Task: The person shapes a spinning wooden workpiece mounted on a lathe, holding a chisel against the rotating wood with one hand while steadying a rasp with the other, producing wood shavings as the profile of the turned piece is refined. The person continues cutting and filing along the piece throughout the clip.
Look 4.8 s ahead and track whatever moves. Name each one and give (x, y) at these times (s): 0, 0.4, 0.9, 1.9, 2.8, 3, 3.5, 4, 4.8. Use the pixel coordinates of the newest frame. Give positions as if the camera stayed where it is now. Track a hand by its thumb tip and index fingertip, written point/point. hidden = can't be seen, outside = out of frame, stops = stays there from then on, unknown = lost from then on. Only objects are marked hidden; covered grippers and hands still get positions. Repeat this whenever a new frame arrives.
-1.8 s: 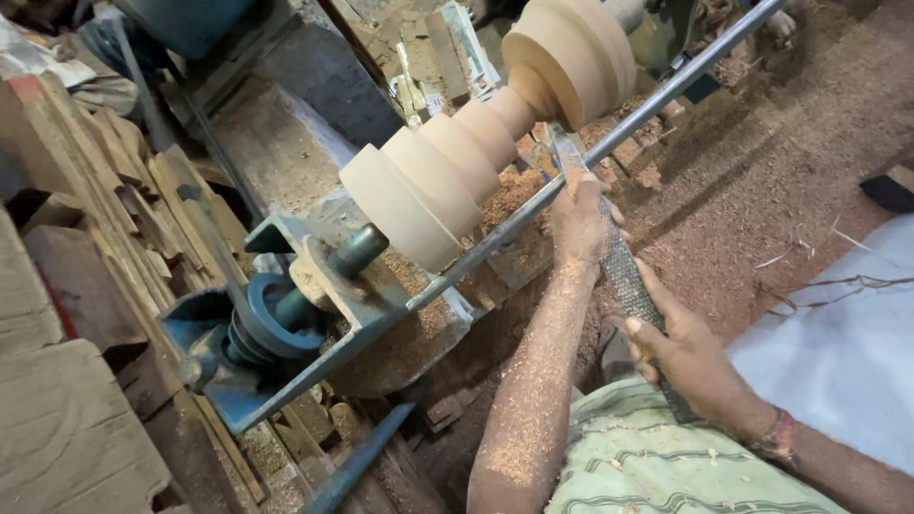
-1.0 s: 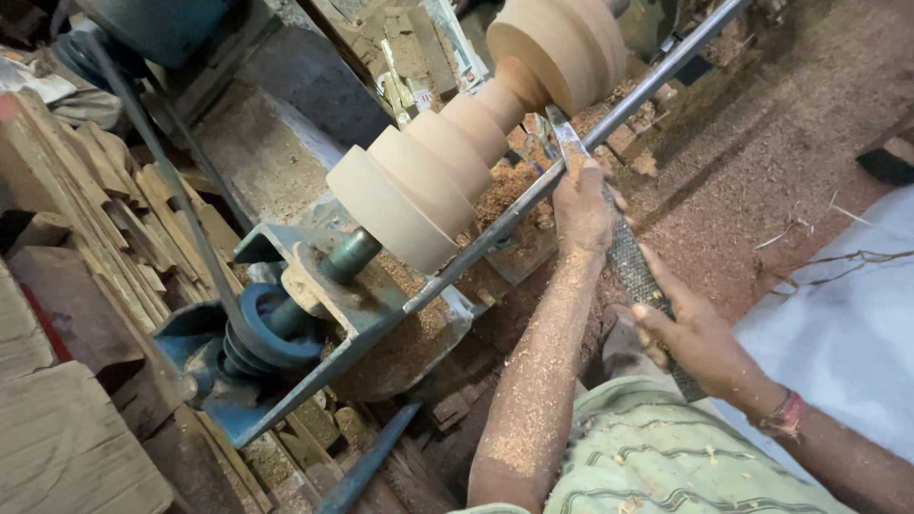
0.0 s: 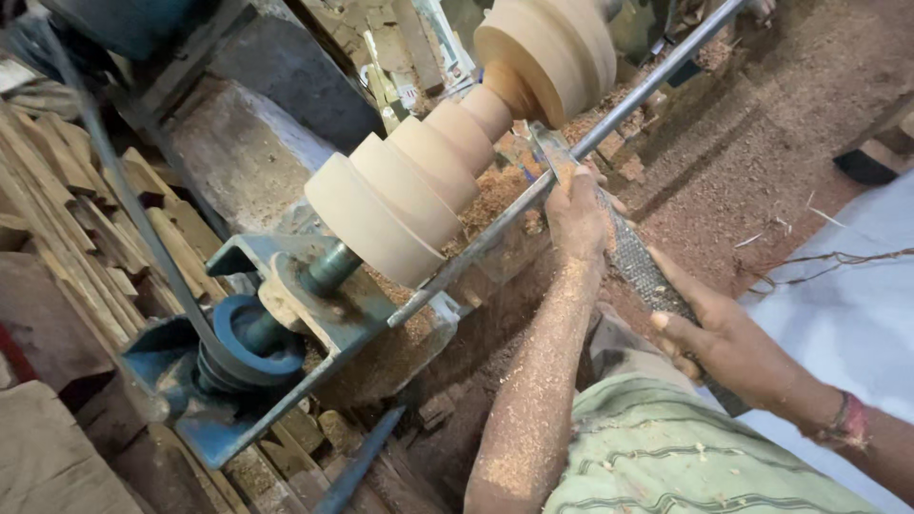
long metal rasp with chisel tip: (633, 263) (616, 268) (602, 298) (601, 296) (607, 287) (615, 288) (632, 288) (641, 286) (658, 280)
left hand: (582, 169)/(600, 179) (583, 172)/(598, 182) (589, 203)/(601, 216) (592, 191)/(595, 184) (595, 186)/(598, 182) (599, 185)/(600, 178) (602, 182)/(598, 180) (604, 179)/(602, 176) (607, 170)/(602, 165)
right hand: (650, 324)/(647, 253) (624, 326)/(632, 257) (601, 365)/(619, 297) (594, 355)/(616, 292) (601, 352)/(624, 288) (610, 353)/(628, 287) (632, 347)/(648, 277) (648, 346)/(662, 279) (671, 337)/(667, 261)

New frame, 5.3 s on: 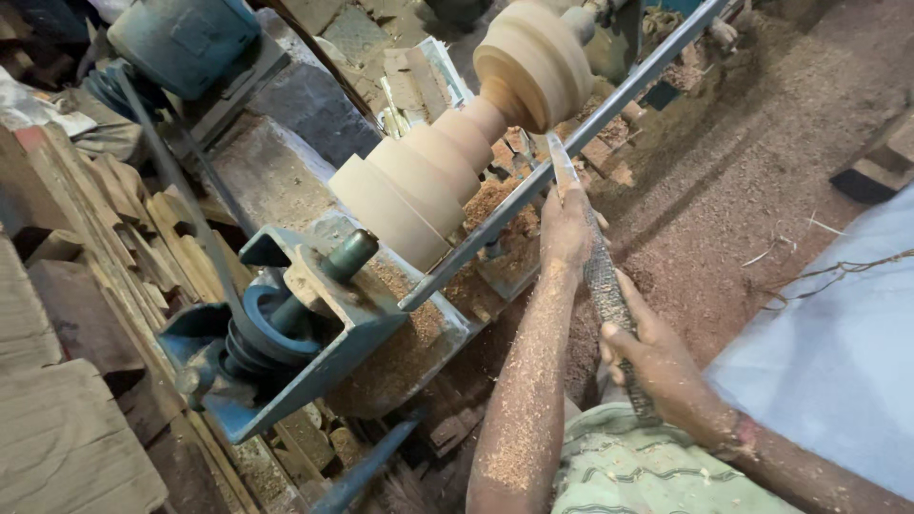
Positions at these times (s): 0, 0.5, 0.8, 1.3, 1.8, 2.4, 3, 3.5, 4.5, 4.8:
long metal rasp with chisel tip: (600, 277) (584, 274) (581, 276) (585, 271) (596, 273) (600, 277) (586, 260) stops
right hand: (600, 328)/(616, 272) (577, 326)/(599, 274) (574, 323)/(598, 265) (574, 317)/(591, 263) (589, 317)/(606, 263) (599, 330)/(613, 275) (580, 311)/(599, 258) stops

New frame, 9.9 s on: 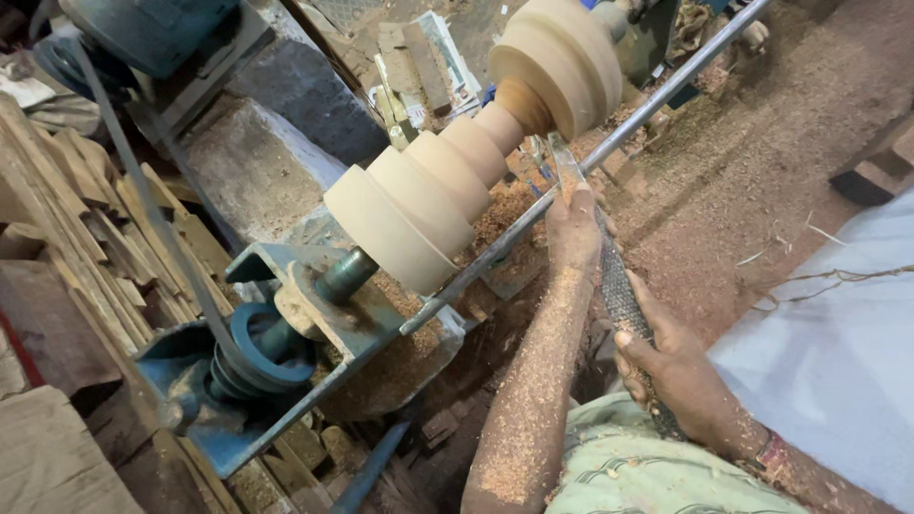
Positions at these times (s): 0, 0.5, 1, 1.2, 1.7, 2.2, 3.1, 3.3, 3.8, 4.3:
long metal rasp with chisel tip: (614, 284) (616, 284) (618, 283) (616, 283) (610, 274) (623, 276) (657, 254) (654, 259) (634, 268) (648, 261)
left hand: (582, 185)/(594, 198) (582, 184)/(599, 196) (580, 184)/(595, 197) (579, 179)/(598, 192) (580, 181)/(594, 195) (585, 182)/(598, 188) (591, 180)/(598, 181) (591, 175)/(602, 174) (587, 177)/(603, 185) (593, 185)/(607, 190)
right hand: (611, 338)/(626, 277) (614, 333)/(626, 272) (618, 331)/(623, 267) (616, 331)/(625, 266) (617, 336)/(623, 267) (635, 338)/(637, 268) (695, 309)/(677, 242) (682, 317)/(670, 250) (652, 327)/(653, 260) (679, 320)/(678, 252)

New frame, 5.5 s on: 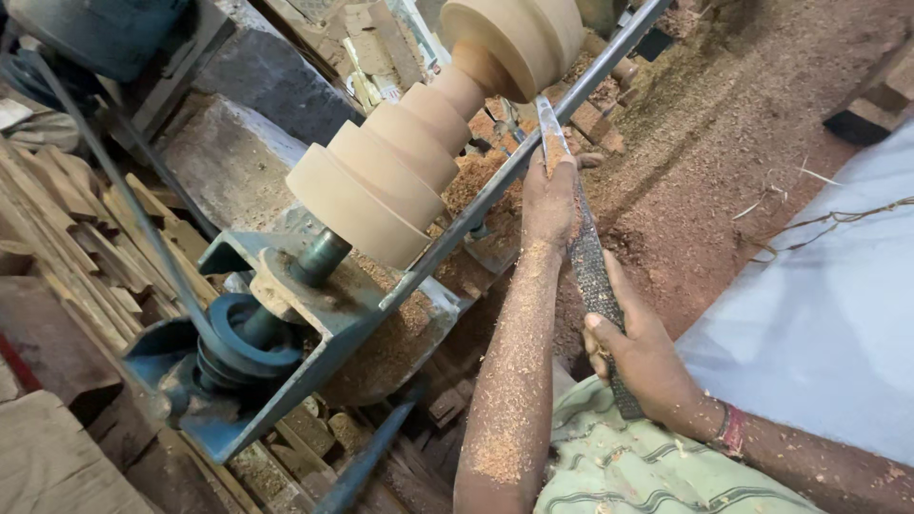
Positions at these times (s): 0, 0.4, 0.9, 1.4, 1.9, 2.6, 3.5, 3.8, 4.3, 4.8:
long metal rasp with chisel tip: (587, 257) (612, 249) (648, 240) (678, 217) (644, 246) (639, 232) (658, 222) (666, 218) (690, 193) (660, 223)
left hand: (567, 157)/(570, 145) (579, 151)/(578, 134) (587, 142)/(577, 130) (594, 128)/(566, 113) (591, 157)/(588, 150) (575, 130)/(574, 125) (585, 128)/(581, 133) (584, 123)/(581, 129) (585, 113)/(577, 117) (587, 130)/(592, 141)
right hand: (584, 320)/(605, 250) (622, 312)/(635, 246) (672, 300)/(672, 231) (717, 277)/(692, 202) (668, 308)/(661, 239) (668, 294)/(663, 225) (705, 290)/(684, 223) (712, 281)/(694, 213) (744, 244)/(718, 187) (705, 291)/(689, 227)

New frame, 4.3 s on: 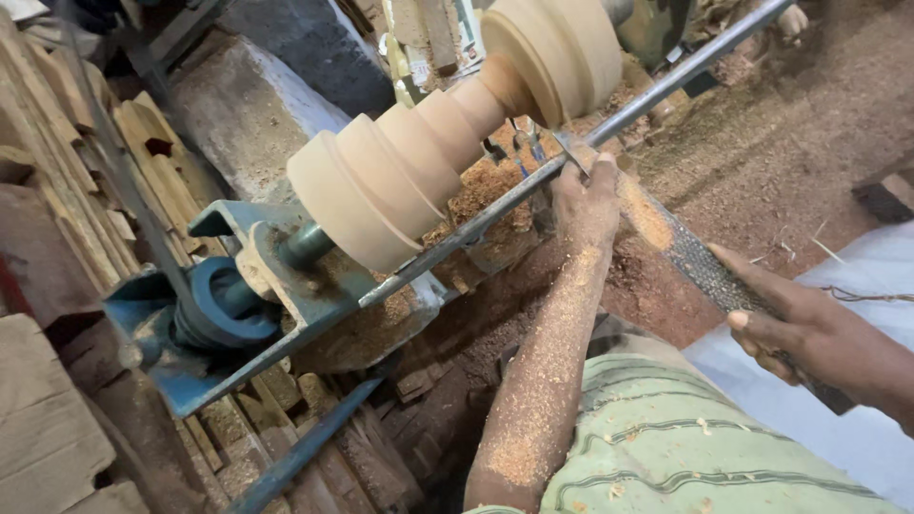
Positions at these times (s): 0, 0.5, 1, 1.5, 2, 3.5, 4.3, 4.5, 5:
long metal rasp with chisel tip: (690, 260) (653, 280) (651, 275) (658, 280) (674, 264) (632, 282) (665, 279) (674, 273) (618, 295)
left hand: (606, 155)/(599, 153) (605, 170)/(608, 180) (604, 167)/(612, 171) (605, 165)/(610, 161) (601, 153)/(614, 166) (596, 170)/(609, 180) (599, 156)/(611, 169) (596, 156)/(607, 159) (587, 185)/(603, 195)
right hand: (728, 323)/(720, 257) (678, 356)/(682, 288) (672, 351)/(683, 285) (684, 351)/(688, 285) (704, 328)/(701, 259) (641, 356)/(658, 283) (685, 343)/(691, 267) (694, 328)/(687, 255) (622, 362)/(637, 292)

